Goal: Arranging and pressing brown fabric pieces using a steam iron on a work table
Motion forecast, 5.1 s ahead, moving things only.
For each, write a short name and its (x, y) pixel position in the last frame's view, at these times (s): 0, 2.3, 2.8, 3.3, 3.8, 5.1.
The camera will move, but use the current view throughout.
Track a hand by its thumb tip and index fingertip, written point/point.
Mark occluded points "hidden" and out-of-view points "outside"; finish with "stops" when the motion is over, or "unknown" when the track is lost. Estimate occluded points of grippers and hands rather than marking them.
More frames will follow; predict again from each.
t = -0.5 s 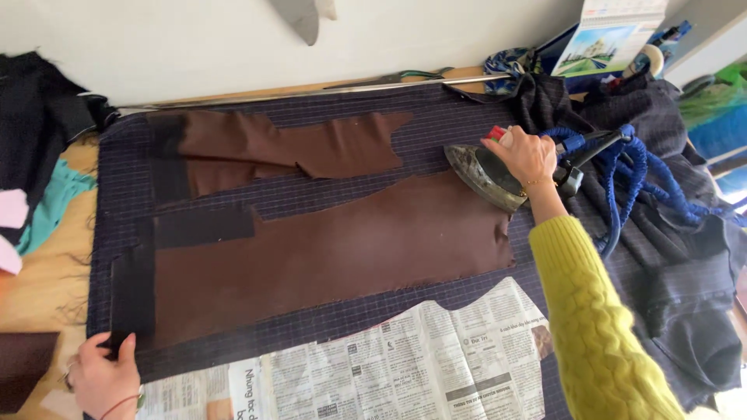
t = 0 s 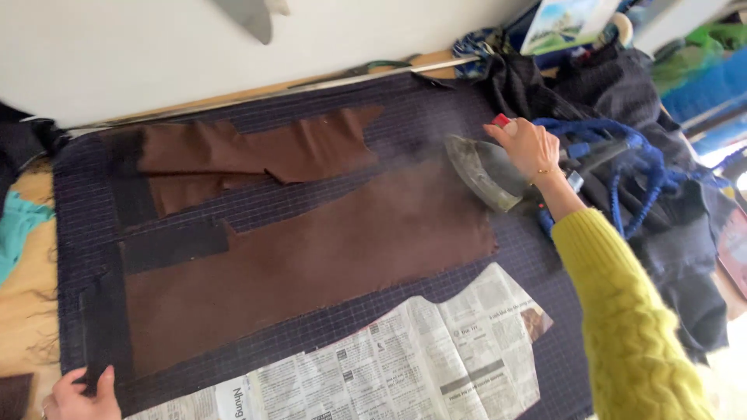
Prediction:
steam iron with red handle: (500, 169) (507, 173) (487, 216) (485, 180) (507, 153) (508, 149)
large brown fabric panel: (301, 265) (301, 265) (301, 265) (301, 265) (301, 265) (288, 287)
right hand: (486, 129)/(512, 143) (490, 138)/(516, 137) (467, 195)/(491, 178) (468, 146)/(500, 147) (497, 109)/(525, 119) (527, 232)/(516, 223)

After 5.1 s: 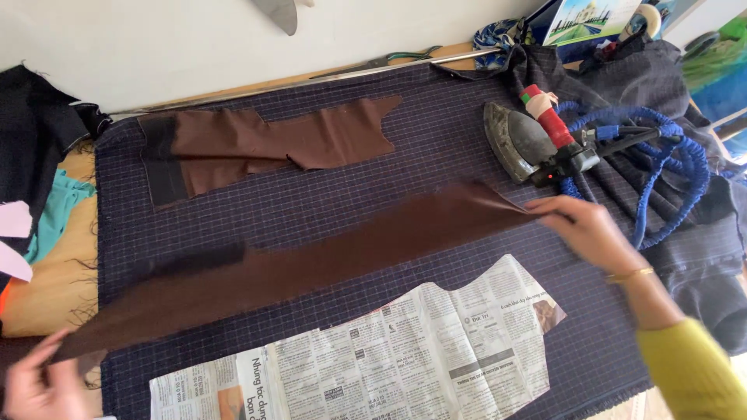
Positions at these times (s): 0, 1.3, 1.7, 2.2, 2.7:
large brown fabric panel: (306, 266) (311, 237) (313, 238) (321, 236) (322, 236)
left hand: (69, 345)/(59, 344) (144, 317)/(136, 317) (126, 322)/(121, 334) (169, 295)/(139, 288) (143, 286)/(123, 292)
right hand: (543, 221)/(532, 211) (496, 233)/(504, 212) (514, 225)/(524, 211) (445, 234)/(448, 206) (460, 185)/(469, 163)

